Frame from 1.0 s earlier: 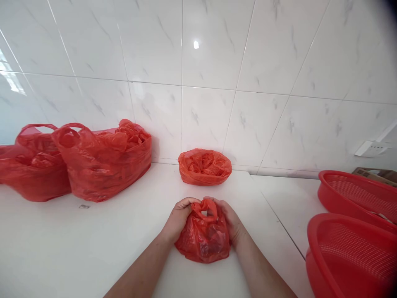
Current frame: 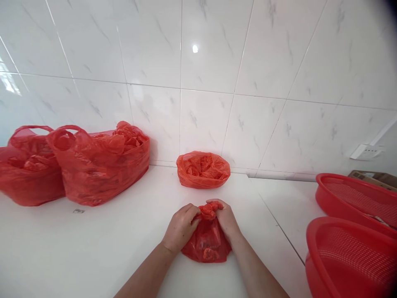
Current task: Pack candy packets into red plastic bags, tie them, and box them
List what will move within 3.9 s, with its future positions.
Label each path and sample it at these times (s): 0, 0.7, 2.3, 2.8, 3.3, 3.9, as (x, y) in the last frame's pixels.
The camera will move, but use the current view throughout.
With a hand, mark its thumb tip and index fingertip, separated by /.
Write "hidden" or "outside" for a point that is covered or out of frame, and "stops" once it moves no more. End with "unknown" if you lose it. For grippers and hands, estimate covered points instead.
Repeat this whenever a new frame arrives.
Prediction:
small red plastic bag filled with candy: (206, 237) (201, 219) (107, 220) (95, 230) (86, 237) (86, 237)
left hand: (195, 217)/(199, 221) (164, 200)/(171, 200) (102, 214)/(99, 217) (108, 219)/(95, 216) (197, 174)/(203, 171) (203, 168)/(204, 170)
right hand: (210, 210)/(207, 202) (231, 202)/(234, 198) (226, 200)/(224, 201) (225, 201)/(222, 202) (225, 201)/(222, 203) (219, 198)/(228, 181)

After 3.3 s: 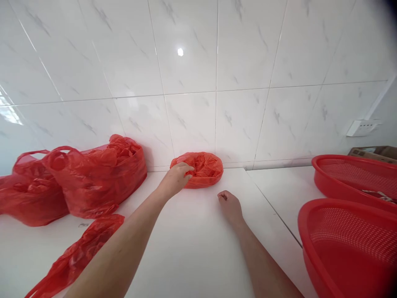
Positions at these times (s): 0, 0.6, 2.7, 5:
red bag of spare plastic bags: (199, 170) (198, 168) (200, 183) (206, 172)
left hand: (189, 175)/(195, 171) (195, 168)/(197, 170) (188, 178)/(180, 169) (154, 179)/(152, 177)
right hand: (221, 197)/(219, 199) (215, 195)/(221, 177) (220, 191)/(218, 190) (217, 193)/(226, 180)

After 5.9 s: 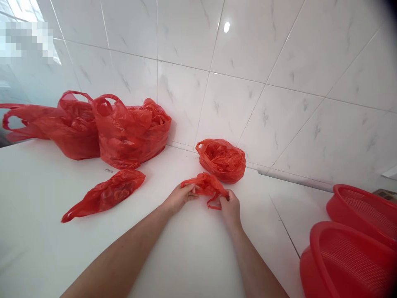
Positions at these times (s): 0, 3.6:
empty red plastic bag: (206, 187) (209, 210)
left hand: (195, 184)/(193, 191) (199, 213)/(204, 199)
right hand: (221, 196)/(219, 193) (231, 196)/(223, 201)

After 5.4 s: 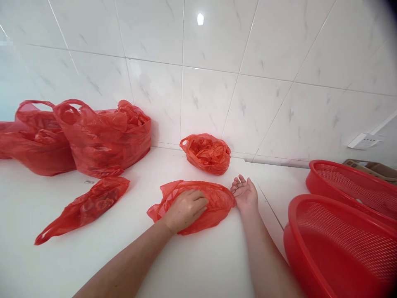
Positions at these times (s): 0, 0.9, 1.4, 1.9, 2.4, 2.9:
empty red plastic bag: (197, 206) (201, 209) (204, 208) (198, 198) (201, 201) (210, 197)
left hand: (208, 210)/(213, 210) (181, 185)/(182, 180) (183, 183)/(184, 183) (172, 180)/(178, 175) (171, 180)/(176, 175) (164, 177)/(164, 173)
right hand: (247, 178)/(241, 177) (244, 177)/(240, 177) (243, 178)/(240, 177) (241, 178)/(238, 178) (235, 182)/(229, 180) (235, 179)/(228, 182)

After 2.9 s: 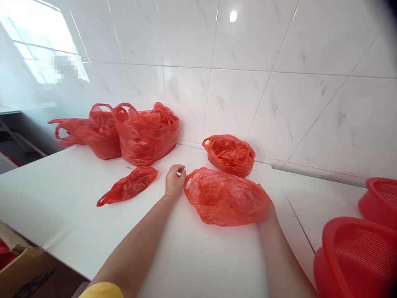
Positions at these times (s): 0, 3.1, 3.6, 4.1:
empty red plastic bag: (227, 197) hidden (222, 197) (219, 202)

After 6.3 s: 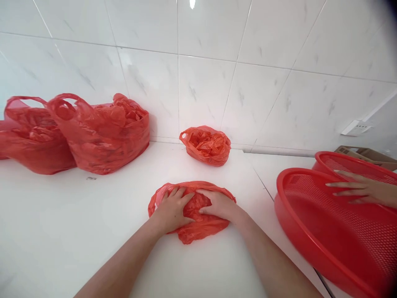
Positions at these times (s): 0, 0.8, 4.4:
empty red plastic bag: (193, 209) (198, 197) (207, 204)
left hand: (192, 221)/(196, 196) (177, 186)/(175, 176) (182, 195)/(182, 184)
right hand: (201, 212)/(197, 190) (219, 197)/(218, 184) (283, 182)/(266, 179)

